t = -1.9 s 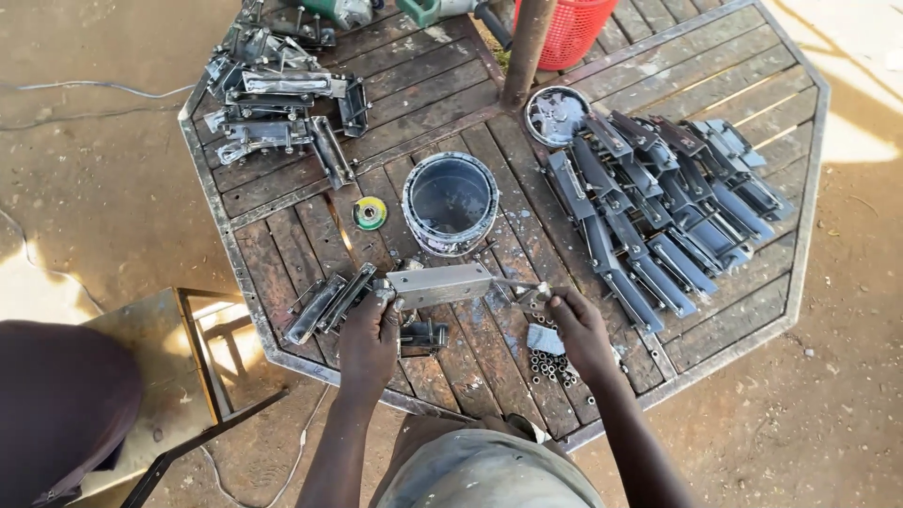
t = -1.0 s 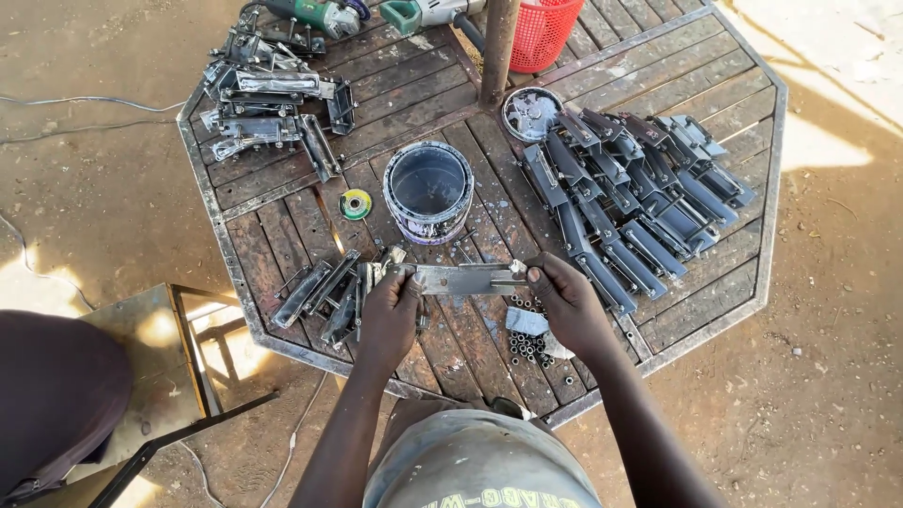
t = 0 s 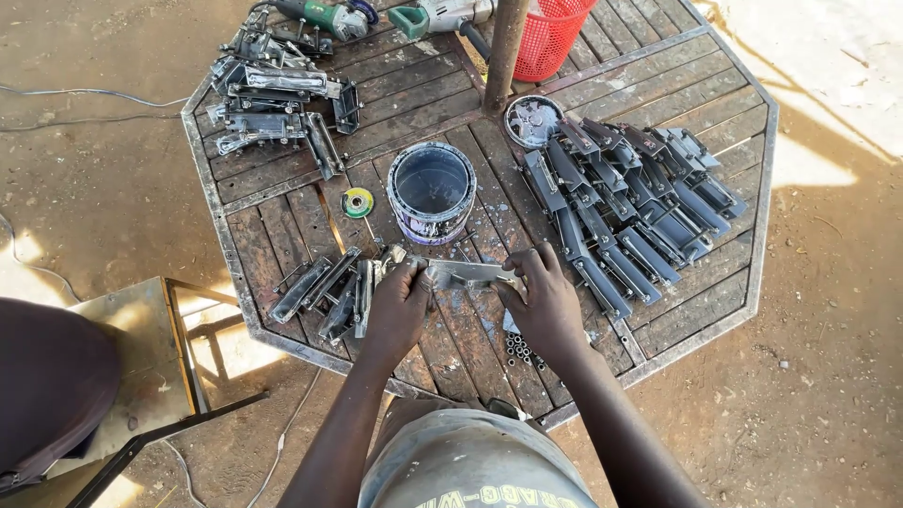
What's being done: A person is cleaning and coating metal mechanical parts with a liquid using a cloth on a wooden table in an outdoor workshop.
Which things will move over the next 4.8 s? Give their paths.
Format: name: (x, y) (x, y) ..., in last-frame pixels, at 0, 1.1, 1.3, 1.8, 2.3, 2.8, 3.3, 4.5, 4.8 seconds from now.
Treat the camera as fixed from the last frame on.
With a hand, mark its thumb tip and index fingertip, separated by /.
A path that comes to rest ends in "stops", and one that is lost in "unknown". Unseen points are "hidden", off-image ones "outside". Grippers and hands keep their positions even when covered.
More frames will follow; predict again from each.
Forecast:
grey metal channel bracket: (466, 274) (377, 287) (394, 290) (426, 252) (444, 268) (460, 276) (464, 282) (470, 280) (457, 272)
thin metal link with bolts: (487, 284) (472, 267) (470, 263) (534, 229) (509, 229) (499, 250) (499, 254) (497, 260) (531, 236)
left hand: (423, 273)/(432, 279) (333, 311)/(345, 314) (336, 324)/(349, 289) (383, 259)/(391, 253) (405, 270)/(413, 266) (419, 281)/(424, 278) (415, 283)/(423, 281) (429, 277)/(432, 280) (418, 272)/(426, 272)
right hand: (496, 286)/(512, 269) (483, 290)/(489, 277) (491, 282)/(489, 278) (539, 257)/(529, 258) (524, 252)/(515, 249) (528, 258)/(518, 256) (525, 263)/(512, 258) (525, 278)/(514, 266) (543, 265)/(537, 265)

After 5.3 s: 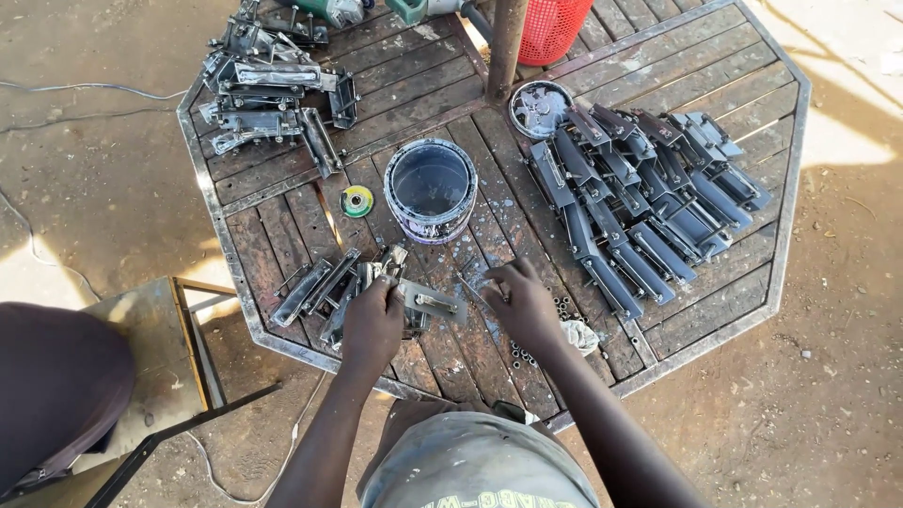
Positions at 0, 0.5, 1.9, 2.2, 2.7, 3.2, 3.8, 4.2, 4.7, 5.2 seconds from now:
grey metal channel bracket: (426, 299) (446, 265) (454, 281) (466, 279) (438, 279) (410, 278) (431, 279) (448, 280) (458, 282) (456, 280)
paint brush with cloth-wrapped handle: (577, 337) (577, 337) (577, 337) (577, 337) (577, 337) (555, 322) (581, 278) (503, 306) (498, 307) (517, 295)
left hand: (394, 290)/(400, 287) (394, 267)/(407, 271) (454, 281)/(467, 315) (473, 284)/(472, 316) (432, 263)/(449, 308) (402, 271)/(432, 313) (426, 257)/(431, 306) (445, 259)/(442, 304) (458, 265)/(448, 294) (468, 279)/(438, 295)
right hand: (483, 292)/(485, 277) (476, 302)/(476, 286) (461, 307)/(454, 322) (463, 309)/(455, 325) (539, 320)/(540, 316) (559, 340)/(564, 327) (571, 295)/(579, 275) (504, 312)/(502, 299) (494, 307)/(495, 293) (527, 286)/(527, 273)

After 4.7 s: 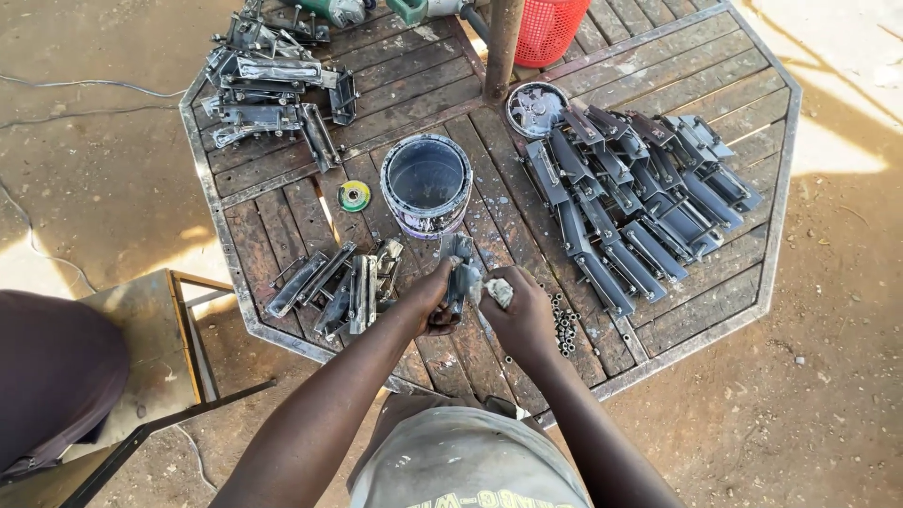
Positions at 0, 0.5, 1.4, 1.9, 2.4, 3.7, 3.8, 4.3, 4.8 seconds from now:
grey metal channel bracket: (451, 275) (450, 272) (436, 269) (397, 255) (377, 243) (432, 216) (439, 214) stops
paint brush with cloth-wrapped handle: (487, 289) (501, 283) (479, 261) (435, 166) (374, 128) (490, 157) (494, 160) (514, 175) (523, 172)
left hand: (452, 258)/(442, 288) (460, 270)/(431, 287) (452, 266)/(401, 277) (413, 250)/(366, 261) (389, 230)/(348, 254) (459, 206)/(401, 198) (467, 209)/(407, 200) stops
right hand: (486, 296)/(487, 282) (518, 276)/(519, 264) (511, 269)/(506, 257) (484, 204)/(488, 184) (413, 164)/(418, 154) (515, 198)/(515, 197) (503, 202)/(504, 205) (522, 211)/(524, 215) (528, 213)/(529, 214)

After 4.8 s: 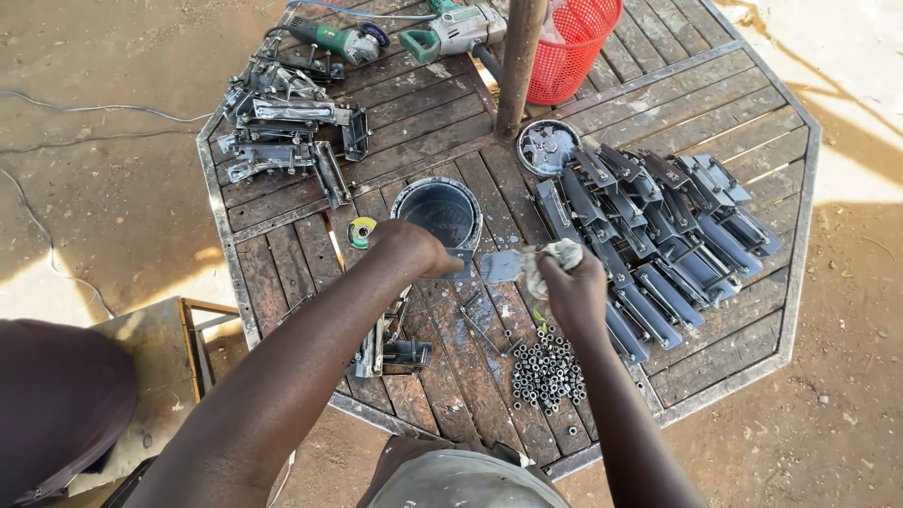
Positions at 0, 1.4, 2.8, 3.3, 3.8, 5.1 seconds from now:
grey metal channel bracket: (449, 265) (446, 277) (447, 279) (442, 276) (431, 287) (437, 330)
paint brush with cloth-wrapped handle: (531, 265) (520, 270) (520, 287) (540, 259) (535, 267) (494, 274)
left hand: (480, 262)/(414, 247) (480, 255)/(431, 254) (476, 261)/(424, 257) (472, 258)/(425, 254) (454, 267)/(411, 267) (410, 320)/(428, 366)
right hand: (536, 270)/(537, 271) (530, 265)/(533, 268) (531, 276)/(539, 285) (550, 251)/(553, 249) (539, 257)/(543, 261) (501, 252)/(506, 260)

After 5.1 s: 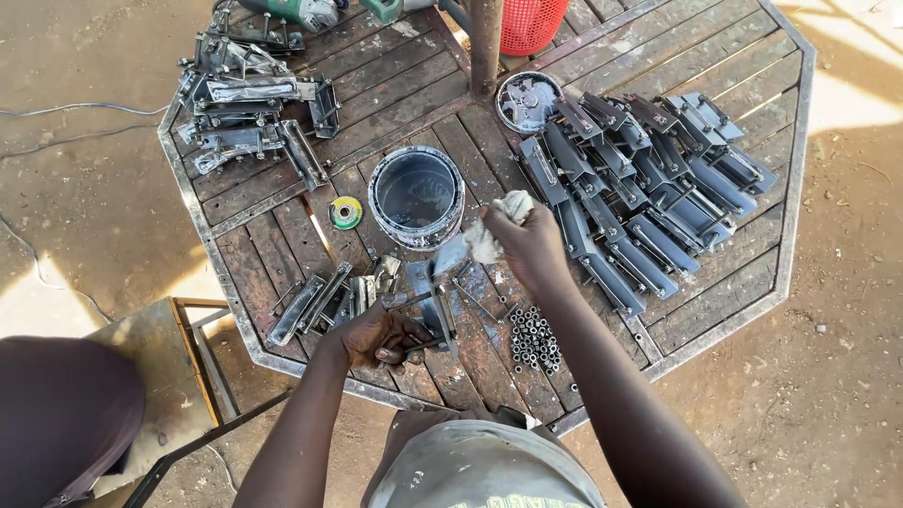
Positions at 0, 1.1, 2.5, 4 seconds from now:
grey metal channel bracket: (430, 303) (416, 307) (413, 306) (399, 325)
paint brush with cloth-wrapped handle: (478, 241) (448, 255) (469, 221) (554, 317)
left hand: (401, 296)/(425, 339) (389, 290)/(418, 336) (374, 300)/(426, 351) (392, 313)/(397, 358)
right hand: (484, 218)/(490, 225) (461, 222)/(475, 239) (497, 194)/(497, 181) (578, 339)/(577, 339)

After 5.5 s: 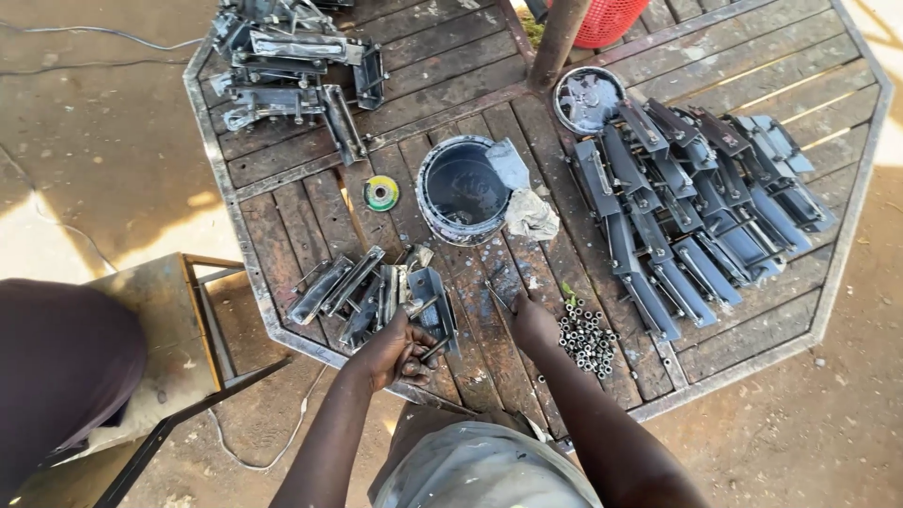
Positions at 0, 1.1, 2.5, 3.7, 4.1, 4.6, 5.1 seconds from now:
grey metal channel bracket: (430, 308) (457, 311) (481, 330) (496, 333) (523, 339) (632, 225) (692, 63)
thin metal link with bolts: (501, 295) (519, 299) (503, 319) (494, 316) (522, 323) (632, 218) (695, 48)
left hand: (421, 299)/(435, 345) (459, 358)/(422, 306) (462, 371)/(441, 304) (484, 382)/(468, 311) (509, 376)/(495, 316) (497, 331)/(471, 309) (478, 327)/(461, 332)
right hand: (510, 317)/(515, 312) (526, 293)/(516, 295) (514, 327)/(510, 337) (490, 353)/(500, 318) (524, 347)/(537, 319) (638, 239)/(651, 196) (695, 60)/(703, 55)

